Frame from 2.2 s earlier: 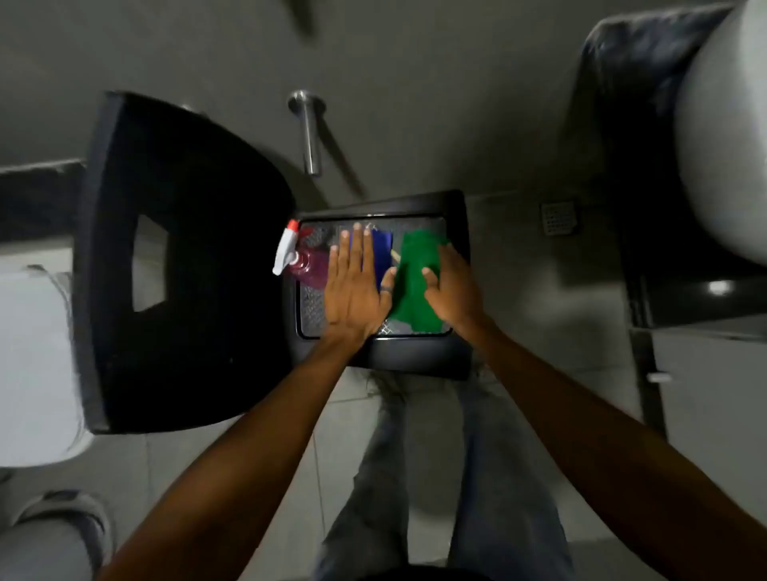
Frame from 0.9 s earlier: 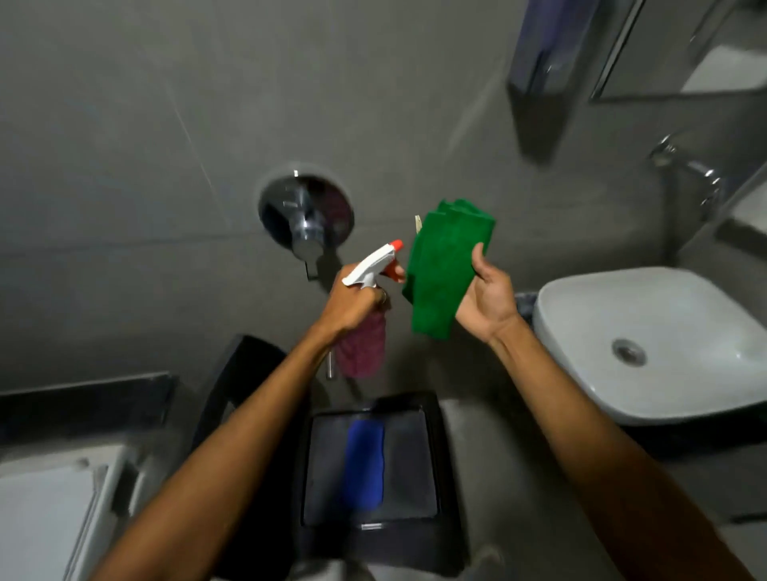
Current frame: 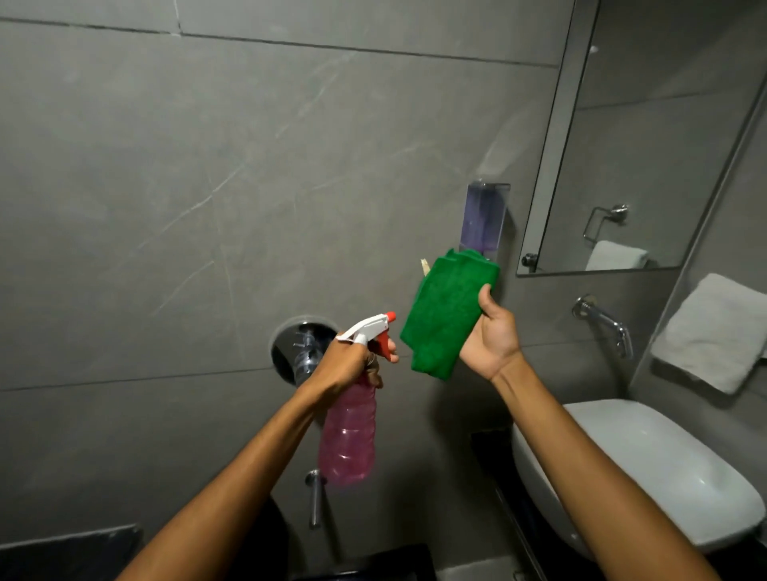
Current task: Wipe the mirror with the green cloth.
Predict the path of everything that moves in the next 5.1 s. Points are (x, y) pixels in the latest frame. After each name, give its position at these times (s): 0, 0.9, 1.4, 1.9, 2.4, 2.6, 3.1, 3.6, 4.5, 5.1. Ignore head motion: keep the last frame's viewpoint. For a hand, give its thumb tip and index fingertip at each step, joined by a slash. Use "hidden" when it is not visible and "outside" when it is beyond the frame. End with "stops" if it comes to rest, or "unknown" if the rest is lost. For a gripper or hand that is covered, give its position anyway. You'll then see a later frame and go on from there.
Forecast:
pink spray bottle: (351, 413) (317, 527) outside outside stops
green cloth: (448, 311) (428, 402) (413, 502) (421, 456) (528, 333) (563, 300) (548, 221) (655, 216) (571, 139) (726, 125)
left hand: (367, 353)/(393, 315) (331, 499)/(325, 483) outside (376, 458)/(402, 471) (521, 334)/(507, 322) (557, 248)/(525, 271) (537, 132)/(550, 93) (538, 133)/(553, 90) (545, 80)/(555, 40) (567, 44)/outside
right hand: (480, 286)/(444, 287) (445, 380)/(418, 386) (436, 477)/(409, 475) (454, 426)/(420, 428) (547, 327)/(514, 312) (577, 289)/(574, 278) (527, 220)/(546, 196) (653, 209)/(672, 191) (553, 138)/(566, 103) (736, 103)/(763, 85)

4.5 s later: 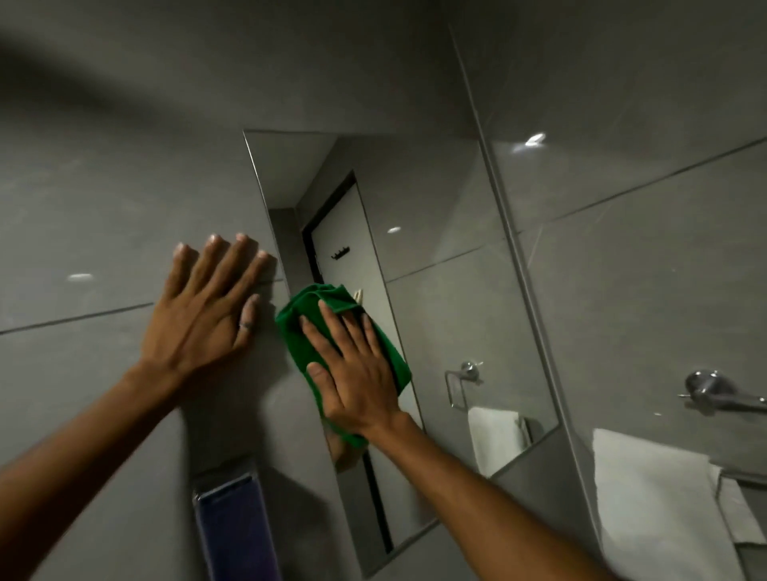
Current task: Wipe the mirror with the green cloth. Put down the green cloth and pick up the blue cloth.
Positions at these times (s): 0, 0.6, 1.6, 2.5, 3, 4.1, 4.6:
green cloth: (339, 353) (498, 277) (425, 165) (326, 321) hidden hidden hidden
left hand: (257, 303)/(258, 256) (265, 259)/(258, 207) (255, 258)/(227, 205) (262, 295)/(245, 274) outside unknown
right hand: (315, 360)/(312, 315) (494, 260)/(506, 239) (405, 142)/(417, 118) (366, 303)/(316, 289) outside unknown

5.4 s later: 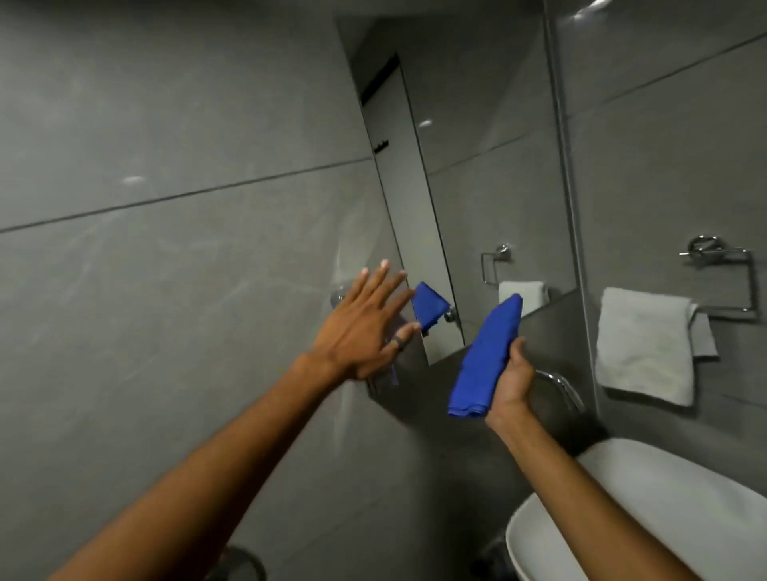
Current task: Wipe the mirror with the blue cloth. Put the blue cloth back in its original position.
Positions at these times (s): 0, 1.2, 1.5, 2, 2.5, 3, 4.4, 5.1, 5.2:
blue cloth: (485, 358) (555, 249) (461, 262) (464, 177) (545, 176) (375, 82) (428, 103) (398, 490) outside
left hand: (417, 323)/(412, 285) (373, 230)/(375, 187) (373, 230)/(375, 189) (370, 156)/(358, 110) (371, 158)/(357, 109) (369, 157)/(339, 108) (364, 155)/(338, 108) (411, 525)/(409, 504) outside
right hand: (518, 336)/(481, 334) (554, 244)/(572, 231) (445, 273)/(456, 244) (450, 179)/(461, 146) (540, 165)/(559, 146) (346, 81)/(349, 37) (430, 82)/(428, 57) (401, 440)/(389, 432) (400, 545)/(394, 514)

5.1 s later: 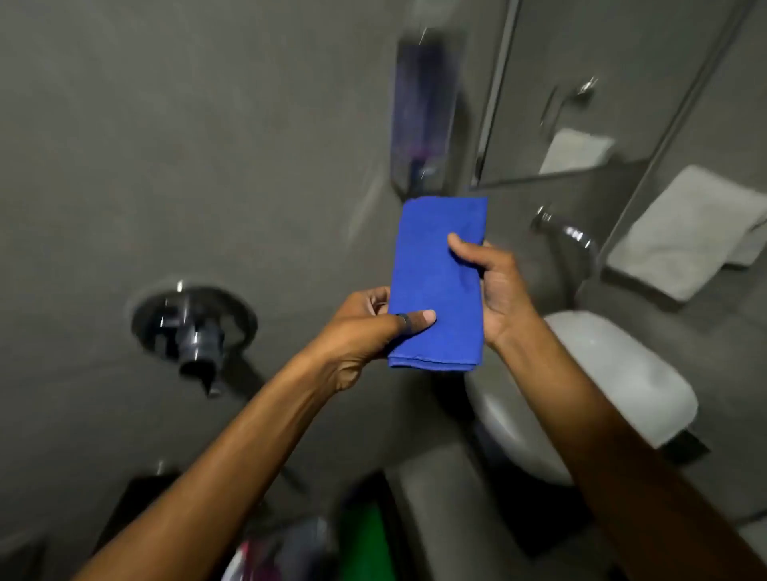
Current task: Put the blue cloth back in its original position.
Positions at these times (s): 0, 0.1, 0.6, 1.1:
blue cloth: (439, 283) (394, 374) (319, 578) (323, 523)
left hand: (432, 319)/(429, 303) (394, 410)/(396, 385) outside (328, 524)/(308, 494)
right hand: (443, 242)/(423, 235) (399, 335)/(395, 312) (327, 544)/(321, 521) (328, 480)/(333, 443)

